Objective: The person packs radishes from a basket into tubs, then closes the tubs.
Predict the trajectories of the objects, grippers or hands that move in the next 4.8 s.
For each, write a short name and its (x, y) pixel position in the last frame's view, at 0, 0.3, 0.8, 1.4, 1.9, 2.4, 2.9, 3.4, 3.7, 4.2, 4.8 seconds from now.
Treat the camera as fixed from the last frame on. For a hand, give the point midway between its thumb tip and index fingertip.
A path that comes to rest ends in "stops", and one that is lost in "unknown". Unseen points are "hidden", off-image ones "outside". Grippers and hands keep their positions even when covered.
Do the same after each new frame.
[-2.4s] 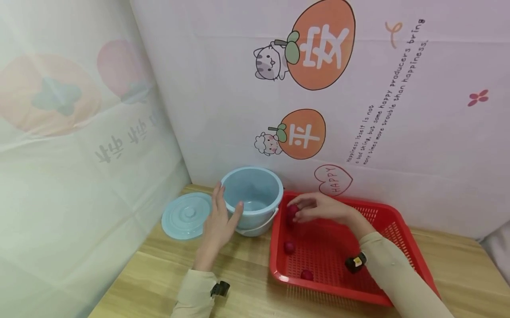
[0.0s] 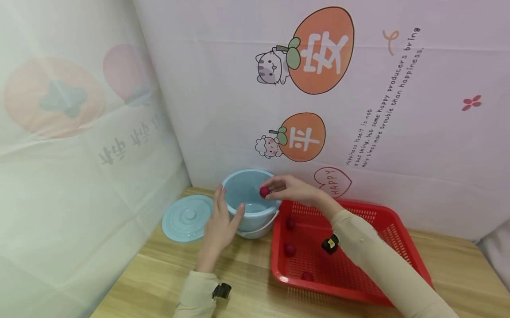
right hand: (270, 194) (267, 195) (265, 201) (262, 197) (264, 197) (267, 191) (269, 189) (277, 188) (292, 192) (301, 204) (293, 222)

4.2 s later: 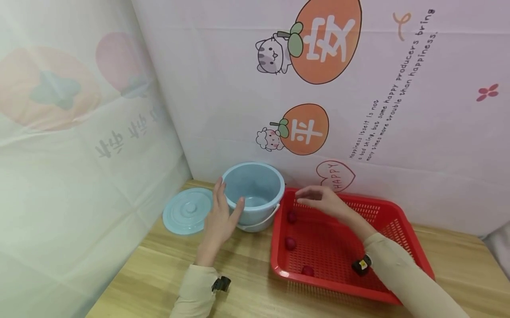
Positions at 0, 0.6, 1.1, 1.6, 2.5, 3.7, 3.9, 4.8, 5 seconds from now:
small red radish: (292, 216) (292, 216) (292, 219) (292, 220) (294, 200) (271, 180) (268, 182) (263, 189) (262, 189)
right hand: (303, 199) (294, 218) (296, 221) (296, 223) (296, 202) (275, 182) (272, 183) (266, 192) (265, 190)

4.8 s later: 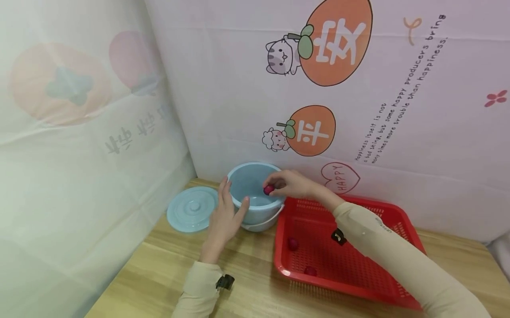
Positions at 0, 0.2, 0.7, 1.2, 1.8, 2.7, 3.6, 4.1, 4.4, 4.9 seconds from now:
small red radish: (292, 244) (292, 244) (292, 244) (292, 244) (292, 244) (292, 244) (295, 240) (296, 238) (295, 237) (301, 219)
right hand: (271, 192) (270, 190) (270, 191) (273, 189) (277, 185) (304, 206) (299, 243) (300, 241) (299, 241) (303, 221)

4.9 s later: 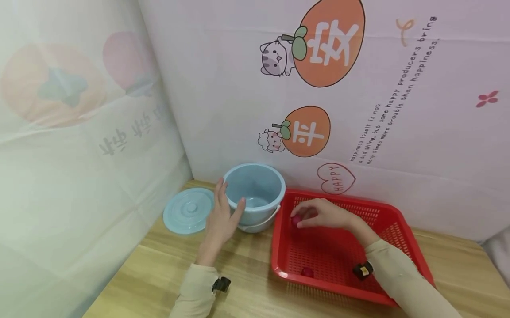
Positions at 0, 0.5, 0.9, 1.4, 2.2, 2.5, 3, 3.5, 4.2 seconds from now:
small red radish: (296, 220) (295, 198) (285, 191) (261, 186) (256, 195) (254, 204) hidden hidden hidden
small red radish: (307, 272) (307, 272) (307, 272) (307, 272) (307, 272) (307, 272) (307, 272) (307, 272) (308, 261)
right hand: (299, 222) (300, 199) (291, 193) (267, 187) (261, 197) (261, 195) (285, 202) (304, 237) (311, 273)

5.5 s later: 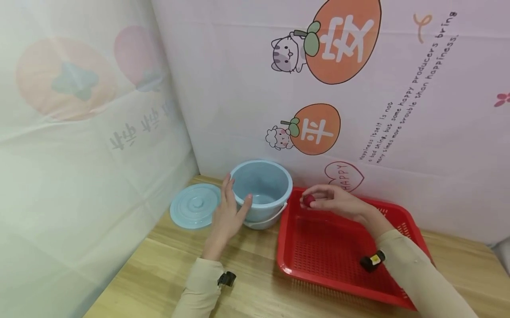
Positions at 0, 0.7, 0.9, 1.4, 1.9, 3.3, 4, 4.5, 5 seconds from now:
small red radish: (308, 201) (281, 180) (275, 181) (270, 189) (265, 201) hidden hidden hidden hidden
light blue round tub lid: (196, 205) (196, 205) (196, 205) (196, 205) (196, 205) (194, 213) (194, 211) (182, 211) hidden
left hand: (246, 186) (247, 187) (246, 186) (246, 186) (246, 186) (185, 211) (182, 207) (171, 209) unknown
right hand: (312, 201) (286, 180) (279, 181) (273, 191) (272, 182) (221, 210) (215, 202) (204, 206) unknown

